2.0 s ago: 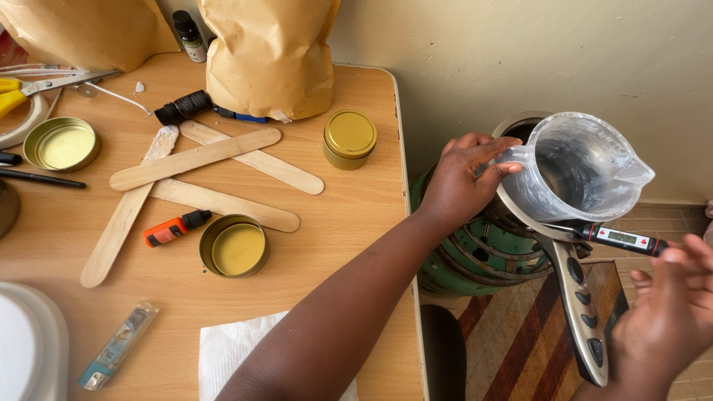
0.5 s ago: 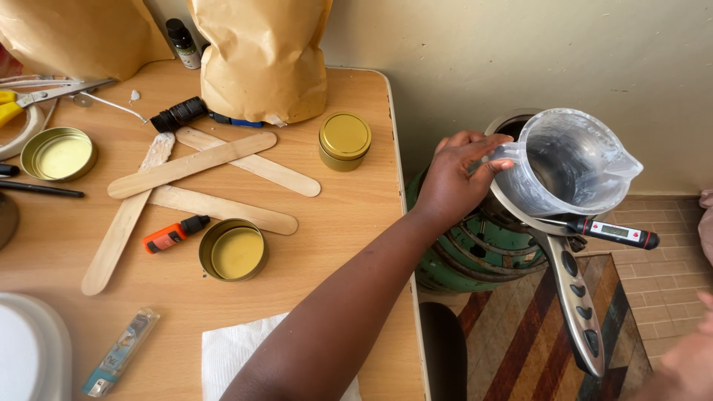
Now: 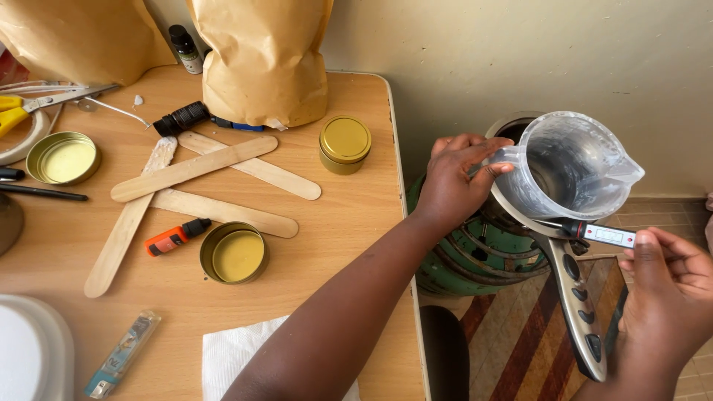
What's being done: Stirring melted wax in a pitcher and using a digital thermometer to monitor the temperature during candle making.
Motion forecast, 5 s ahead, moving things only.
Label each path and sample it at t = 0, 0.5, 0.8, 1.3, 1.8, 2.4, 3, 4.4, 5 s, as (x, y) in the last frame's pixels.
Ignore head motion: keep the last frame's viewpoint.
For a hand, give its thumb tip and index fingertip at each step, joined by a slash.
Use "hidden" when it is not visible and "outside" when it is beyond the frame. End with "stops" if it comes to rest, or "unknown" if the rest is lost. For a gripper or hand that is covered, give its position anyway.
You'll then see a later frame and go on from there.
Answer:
digital probe thermometer: (600, 233) (596, 227) (593, 227) (591, 227) (588, 226) (580, 225) (596, 226) stops
right hand: (646, 233)/(656, 233) (635, 225)/(646, 218) (625, 229)/(646, 217) (629, 227)/(648, 221) (618, 235)/(644, 218) (610, 237)/(630, 224) (631, 235)/(655, 224) stops

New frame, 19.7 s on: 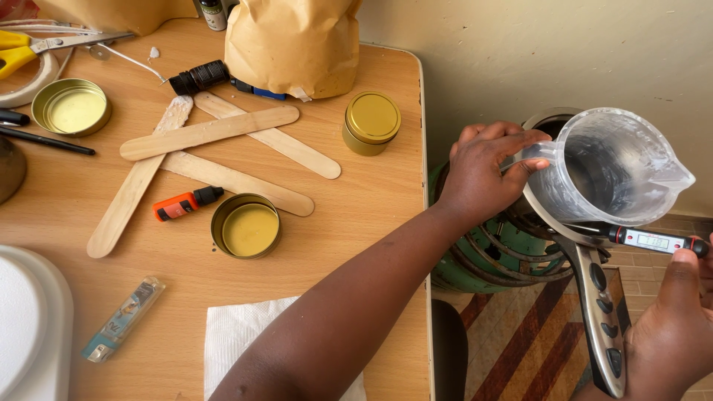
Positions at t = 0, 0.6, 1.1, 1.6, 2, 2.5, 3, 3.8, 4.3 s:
digital probe thermometer: (644, 239) (646, 241) (643, 241) (643, 242) (642, 242) hidden hidden (361, 227) (361, 240)

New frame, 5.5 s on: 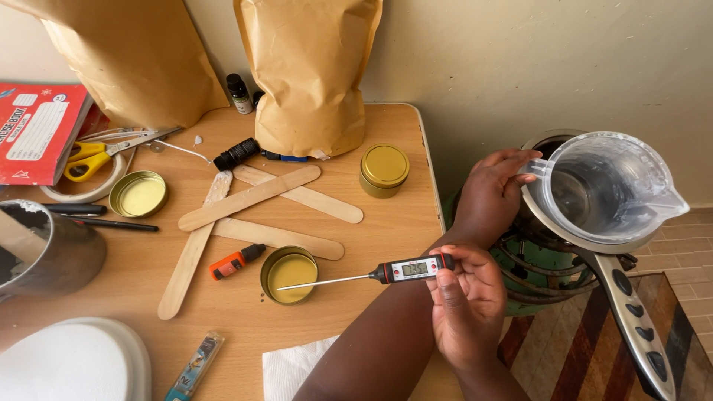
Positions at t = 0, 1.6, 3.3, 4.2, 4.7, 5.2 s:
clear plastic pitcher: (605, 187) (590, 166) (589, 157) (594, 166) stops
digital probe thermometer: (392, 273) (393, 274) (677, 237) (641, 238) stops
right hand: (445, 275)/(448, 253) (446, 273)/(448, 251) outside (690, 249)/(707, 237) (687, 250)/(708, 237) (686, 253)/(709, 241)

